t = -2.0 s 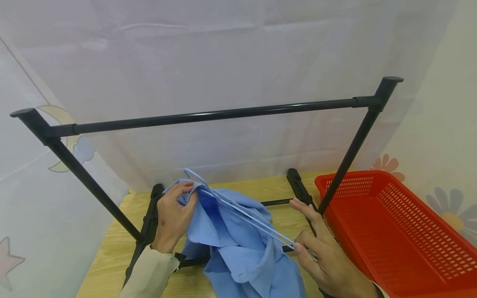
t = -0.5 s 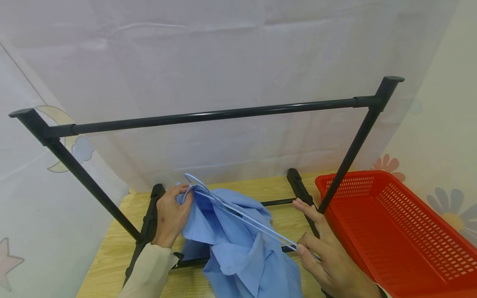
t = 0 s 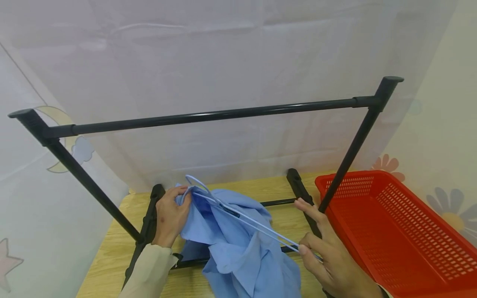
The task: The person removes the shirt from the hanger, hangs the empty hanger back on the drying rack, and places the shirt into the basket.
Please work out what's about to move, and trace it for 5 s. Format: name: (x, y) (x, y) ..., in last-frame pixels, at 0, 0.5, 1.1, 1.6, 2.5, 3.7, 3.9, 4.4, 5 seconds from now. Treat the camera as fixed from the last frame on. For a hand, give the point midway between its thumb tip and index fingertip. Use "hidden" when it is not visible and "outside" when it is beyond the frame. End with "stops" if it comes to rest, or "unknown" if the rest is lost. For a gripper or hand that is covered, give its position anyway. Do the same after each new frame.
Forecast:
light blue wire hanger: (236, 213) (238, 214) (239, 216) (241, 216) (243, 216) (245, 215) (246, 212) (248, 205) (251, 193)
left hand: (193, 192) (191, 193) (190, 194) (189, 195) (187, 196) (186, 200) (188, 201) (190, 207) (191, 219)
right hand: (303, 252) (308, 256) (314, 258) (318, 258) (319, 256) (324, 253) (327, 250) (330, 248) (334, 241)

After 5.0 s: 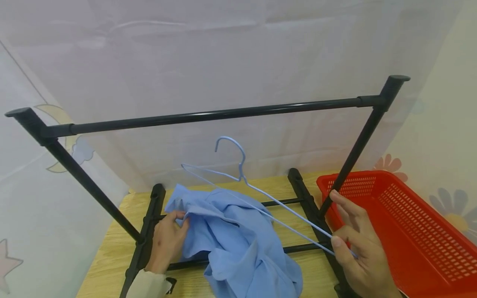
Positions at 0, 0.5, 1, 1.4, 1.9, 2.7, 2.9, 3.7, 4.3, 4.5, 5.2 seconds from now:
light blue wire hanger: (253, 194) (256, 188) (258, 177) (261, 168) (259, 164) (255, 161) (254, 161) (245, 166) (243, 168) (242, 169) (235, 173)
left hand: (192, 219) (194, 226) (197, 226) (198, 225) (201, 225) (205, 226) (206, 226) (209, 227) (211, 227) stops
right hand: (338, 243) (341, 240) (343, 235) (342, 226) (336, 221) (332, 217) (330, 216) (320, 217) (319, 220) (317, 220) (321, 221)

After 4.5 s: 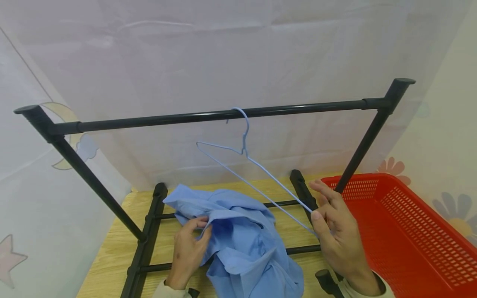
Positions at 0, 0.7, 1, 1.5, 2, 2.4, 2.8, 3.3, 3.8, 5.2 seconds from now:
light blue shirt: (241, 242) (242, 242) (242, 242) (242, 242) (242, 241) (241, 238) (242, 240) (244, 241) (250, 242) (263, 243)
left hand: (215, 228) (217, 227) (221, 228) (232, 232) (246, 236) (254, 239) (258, 240) (254, 238) (231, 233) (208, 244)
right hand: (321, 222) (326, 223) (315, 217) (287, 225) (268, 232) (261, 235) (264, 234) (271, 227) (283, 224) (313, 224)

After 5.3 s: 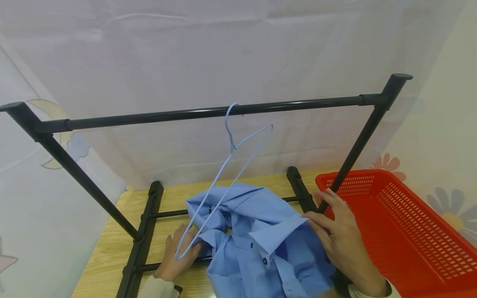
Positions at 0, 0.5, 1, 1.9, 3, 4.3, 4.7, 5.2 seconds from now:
light blue shirt: (261, 241) (269, 240) (279, 241) (294, 241) (309, 242) (319, 246) stops
left hand: (204, 242) (211, 238) (217, 238) (228, 242) (241, 247) (265, 251) (277, 248) (287, 252)
right hand: (311, 221) (321, 215) (339, 211) (367, 208) (396, 204) (376, 224) (320, 241) (292, 245)

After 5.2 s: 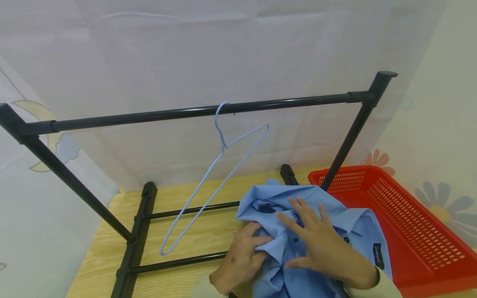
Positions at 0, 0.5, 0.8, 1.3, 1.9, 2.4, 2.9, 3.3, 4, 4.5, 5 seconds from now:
light blue shirt: (312, 242) (313, 241) (313, 241) (315, 240) (314, 236) (323, 235) (327, 236) (328, 236) (326, 238) (323, 238) (328, 239)
left hand: (280, 249) (284, 252) (283, 252) (281, 259) (285, 278) (285, 279) (281, 271) (266, 253) (264, 248) (282, 244) (291, 247)
right hand: (285, 242) (287, 245) (296, 240) (307, 233) (337, 220) (374, 214) (396, 211) (398, 215) (388, 222) (363, 224) (312, 247)

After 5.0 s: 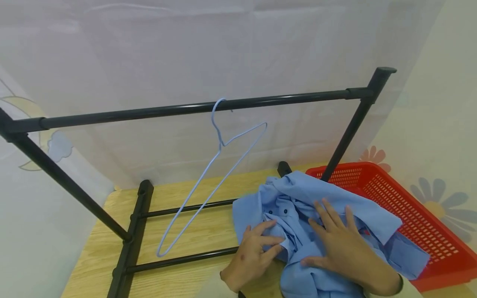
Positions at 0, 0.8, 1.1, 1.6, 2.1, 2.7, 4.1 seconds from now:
light blue shirt: (326, 236) (324, 236) (324, 232) (323, 227) (339, 225) (347, 226) (345, 228)
left hand: (289, 245) (290, 248) (286, 247) (278, 244) (279, 246) (278, 245) (309, 222)
right hand: (309, 244) (306, 246) (313, 239) (344, 214) (405, 190) (412, 195) (391, 196)

